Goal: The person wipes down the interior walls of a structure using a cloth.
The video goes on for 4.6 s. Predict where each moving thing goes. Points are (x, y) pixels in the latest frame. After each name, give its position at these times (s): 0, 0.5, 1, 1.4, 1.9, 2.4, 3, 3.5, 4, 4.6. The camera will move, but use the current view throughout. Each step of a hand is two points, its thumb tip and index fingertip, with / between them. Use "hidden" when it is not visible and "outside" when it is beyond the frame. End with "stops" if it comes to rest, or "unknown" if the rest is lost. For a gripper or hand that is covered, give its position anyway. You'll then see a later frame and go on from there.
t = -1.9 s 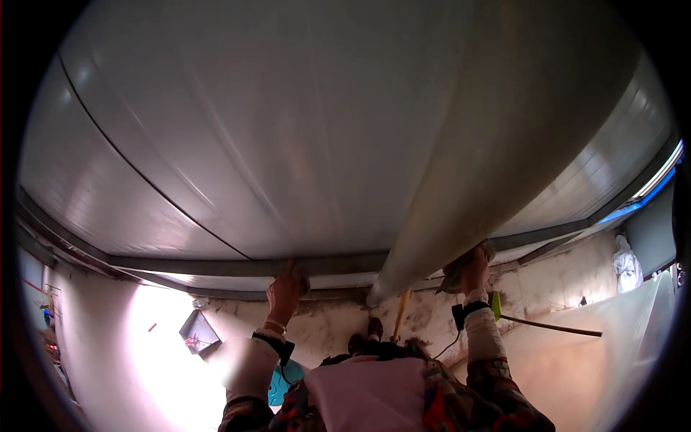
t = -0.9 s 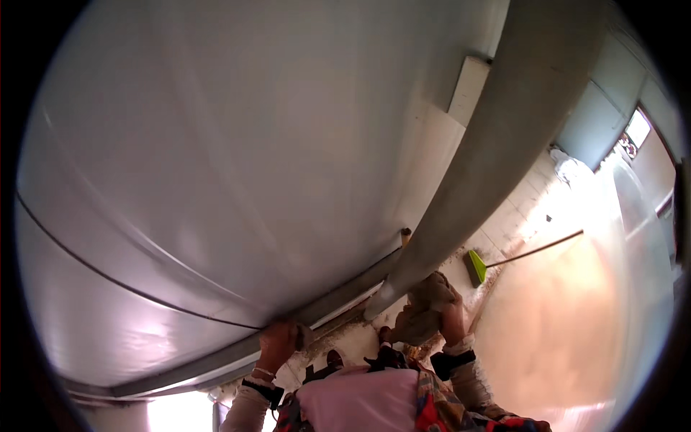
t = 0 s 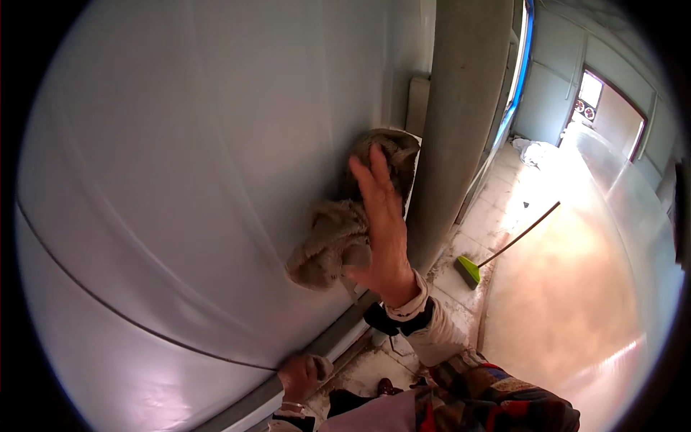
brown cleaning cloth: (345, 221) (408, 186) (381, 277) (397, 251) (363, 301) (351, 267) (324, 64) (72, 211) (289, 180) (291, 289)
small scouring pad: (322, 368) hidden hidden hidden (321, 365) (321, 361) (313, 374) (309, 380) stops
left hand: (312, 361)/(310, 362) (318, 364)/(316, 365) (317, 365)/(314, 362) (317, 364)/(314, 364) (313, 360)/(309, 363) (315, 358)/(311, 360) (310, 371)/(305, 365) (308, 376)/(307, 371) (313, 376)/(312, 371) (307, 376)/(305, 369)
right hand: (340, 246)/(352, 165) (387, 221)/(400, 182) (361, 306)/(365, 269) (374, 286)/(379, 251) (373, 309)/(367, 285) (367, 264)/(358, 226) (368, 51)/outside (111, 294)/(59, 260) (309, 163)/(307, 91) (295, 302)/(291, 270)

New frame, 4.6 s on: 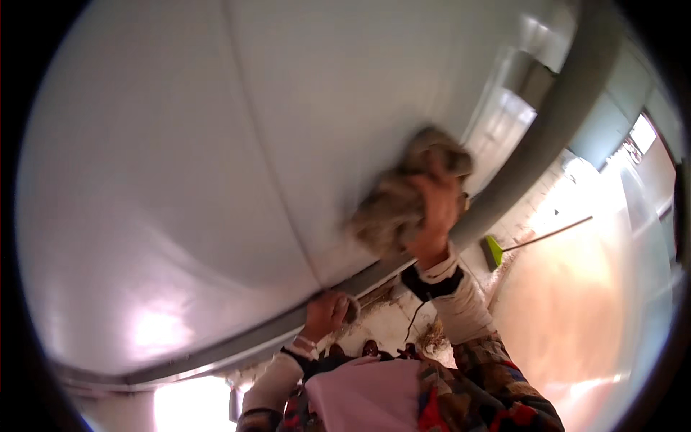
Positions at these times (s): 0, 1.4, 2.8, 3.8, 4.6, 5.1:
brown cleaning cloth: (399, 197) (332, 314) (403, 264) (368, 291) (285, 340) (291, 338)
left hand: (347, 303)/(346, 296) (289, 325)/(284, 326) (287, 321)/(281, 326) (293, 321)/(287, 323) (234, 344)/(230, 343) (248, 356)/(233, 342)
right hand: (396, 212)/(409, 177) (342, 315)/(333, 297) (395, 268)/(400, 251) (372, 288)/(370, 270) (291, 345)/(274, 326) (296, 340)/(280, 324)

